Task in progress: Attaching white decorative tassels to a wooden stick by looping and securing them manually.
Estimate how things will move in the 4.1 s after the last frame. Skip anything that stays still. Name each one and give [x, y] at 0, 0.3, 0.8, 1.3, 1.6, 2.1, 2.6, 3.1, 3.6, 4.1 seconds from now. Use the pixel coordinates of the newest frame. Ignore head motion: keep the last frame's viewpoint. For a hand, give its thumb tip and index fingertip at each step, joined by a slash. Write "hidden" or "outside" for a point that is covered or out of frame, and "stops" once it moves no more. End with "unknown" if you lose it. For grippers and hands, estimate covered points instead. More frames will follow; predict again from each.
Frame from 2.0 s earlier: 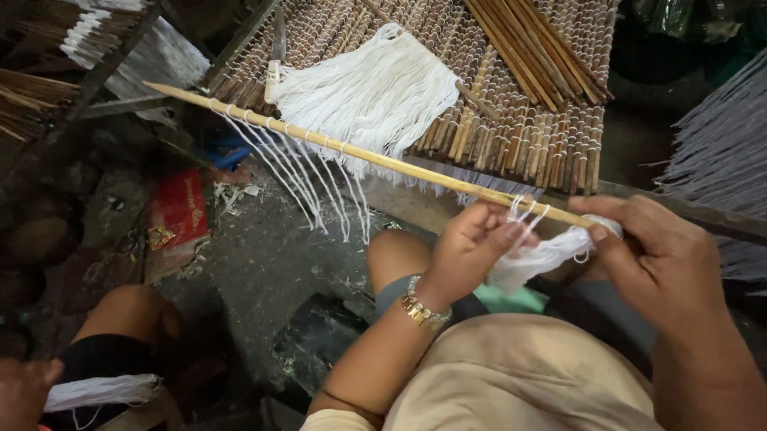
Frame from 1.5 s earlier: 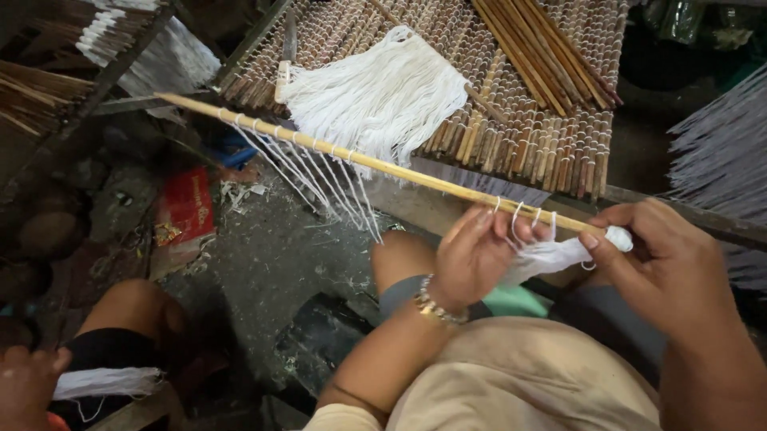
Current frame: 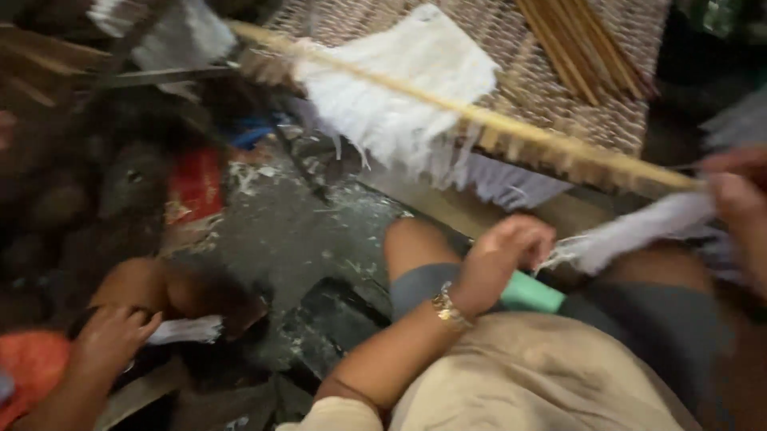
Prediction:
pale pointed wooden stick: [465, 110] [423, 137] [417, 124] [401, 126] [391, 115] [414, 137] [397, 123] [422, 119] [453, 118] hidden
small bundle of white strings: [641, 227] [611, 233] [591, 234] [603, 233] [610, 235] [595, 241] [590, 244] [587, 240] [609, 218] hidden
left hand: [537, 231]/[546, 239] [602, 218]/[608, 218] [522, 180]/[537, 184] [593, 214]/[598, 220] [600, 220]/[613, 221] [508, 185]/[525, 189] [543, 200]/[525, 193] [473, 160]/[486, 178] [469, 149]/[488, 174] [481, 242]/[479, 250]
right hand: [724, 180]/[707, 170] [635, 218]/[639, 200] [632, 209]/[636, 200] [625, 213]/[623, 204] [626, 214]/[623, 203] [633, 218]/[627, 203] [633, 214]/[629, 202] [626, 205]/[624, 196] [654, 186]/[656, 176] unknown

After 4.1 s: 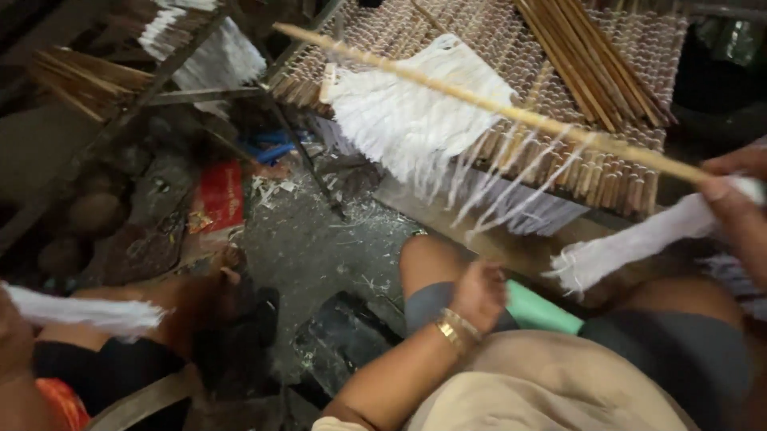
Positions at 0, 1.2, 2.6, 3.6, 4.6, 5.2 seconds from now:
pale pointed wooden stick: hidden [423, 123] [293, 181] [371, 144] [396, 134] outside
small bundle of white strings: hidden [613, 247] [553, 206] [598, 166] stops
left hand: [492, 261]/[490, 269] [595, 238]/[611, 235] [411, 186]/[428, 182] [589, 235]/[594, 206] [535, 207]/[541, 235] [503, 245]/[510, 271]

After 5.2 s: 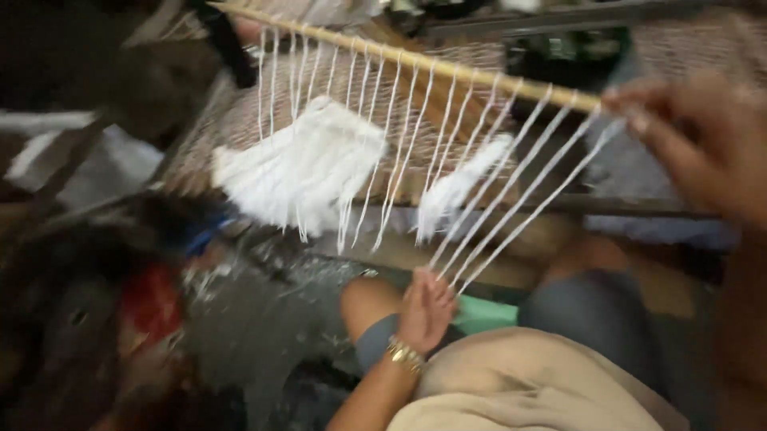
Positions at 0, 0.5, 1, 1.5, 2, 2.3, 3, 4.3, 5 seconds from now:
pale pointed wooden stick: [413, 59] [583, 72] [692, 81] [647, 83] [641, 99] [641, 99] [641, 99] hidden hidden
small bundle of white strings: [461, 183] [461, 183] [461, 183] [461, 183] [461, 183] [461, 183] [430, 244] [426, 261] [431, 271]
reddish-brown wooden stick: hidden hidden hidden hidden hidden hidden hidden [533, 297] [546, 235]
left hand: [418, 270]/[432, 292] [403, 295]/[413, 302] [402, 298]/[411, 303] [403, 299]/[412, 304] [404, 300]/[413, 306] [406, 300]/[416, 305] [454, 258]/[427, 220] [421, 243]/[419, 228] [401, 249]/[395, 240]

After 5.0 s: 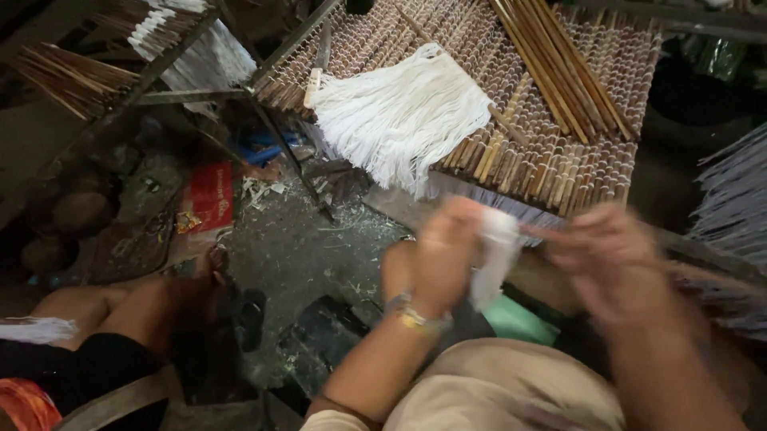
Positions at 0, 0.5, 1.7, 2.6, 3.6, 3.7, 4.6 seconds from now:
small bundle of white strings: [496, 254] [451, 238] [537, 257] [541, 260] [550, 255] [540, 261] [590, 256]
reddish-brown wooden stick: [641, 261] [442, 191] [469, 204] [487, 223] [497, 214] [501, 215] [505, 150]
left hand: [472, 222]/[470, 212] [398, 183]/[399, 165] [506, 231]/[503, 215] [517, 245]/[528, 247] [547, 249]/[550, 245] [527, 237]/[537, 238] [470, 305]/[468, 318]
right hand: [605, 243]/[601, 234] [641, 267]/[634, 251] [571, 241]/[572, 236] [550, 249]/[570, 247] [564, 240]/[557, 226] [573, 240]/[566, 228] [651, 198]/[660, 199]

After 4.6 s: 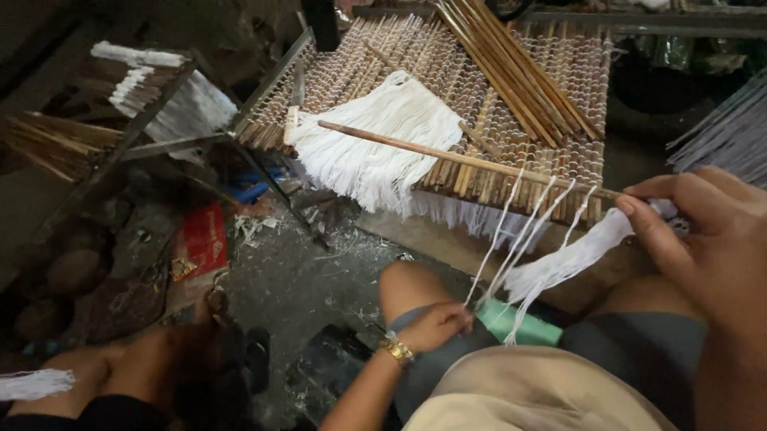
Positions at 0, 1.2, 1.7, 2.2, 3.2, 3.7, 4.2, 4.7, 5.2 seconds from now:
small bundle of white strings: [575, 257] [613, 257] [595, 255] [572, 253] [537, 258] [540, 261] [545, 267] [546, 263] [538, 271]
reddish-brown wooden stick: [479, 163] [501, 194] [488, 192] [471, 189] [420, 192] [429, 195] [434, 195] [430, 202] [430, 208]
left hand: [470, 316]/[469, 330] [402, 200]/[410, 211] [399, 231]/[414, 254] [539, 221]/[554, 207] [508, 237]/[515, 235] [509, 239]/[523, 241] [504, 238]/[518, 238] [518, 251]/[533, 247] [514, 244]/[535, 248]
right hand: [624, 195]/[633, 194] [633, 220]/[631, 222] unknown

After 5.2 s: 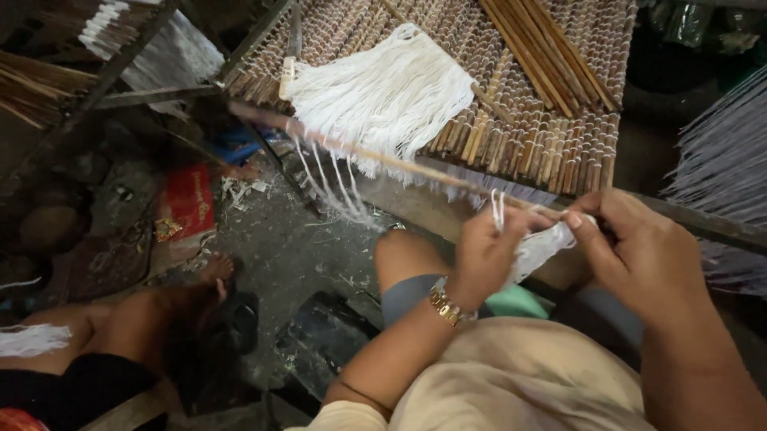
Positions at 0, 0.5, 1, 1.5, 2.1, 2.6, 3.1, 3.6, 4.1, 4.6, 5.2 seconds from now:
small bundle of white strings: [546, 244] [547, 237] [555, 236] [555, 242] [553, 249] [543, 244] [543, 244] [578, 225] [617, 228] [541, 249] [560, 237]
reddish-brown wooden stick: [437, 175] [431, 166] [437, 175] [434, 175] [422, 182] [421, 172] [404, 155] [464, 160] [511, 90] [400, 166] [396, 159]
left hand: [525, 215]/[545, 221] [525, 214]/[536, 223] [533, 219]/[549, 238] [526, 224]/[535, 229] [518, 223]/[507, 231] [478, 208]/[482, 203] [457, 182]/[462, 203] [407, 169]/[414, 182] [413, 226]/[422, 237] [504, 193]/[526, 187] [532, 216]/[537, 195]
right hand: [576, 218]/[575, 215] [572, 219]/[575, 209] [564, 221]/[584, 209] [570, 221]/[586, 208] [608, 232]/[593, 204] [610, 229]/[594, 203] [577, 217]/[579, 205] [625, 198]/[631, 198] [629, 200]/[627, 191] [607, 216]/[584, 202] [593, 217]/[586, 210]

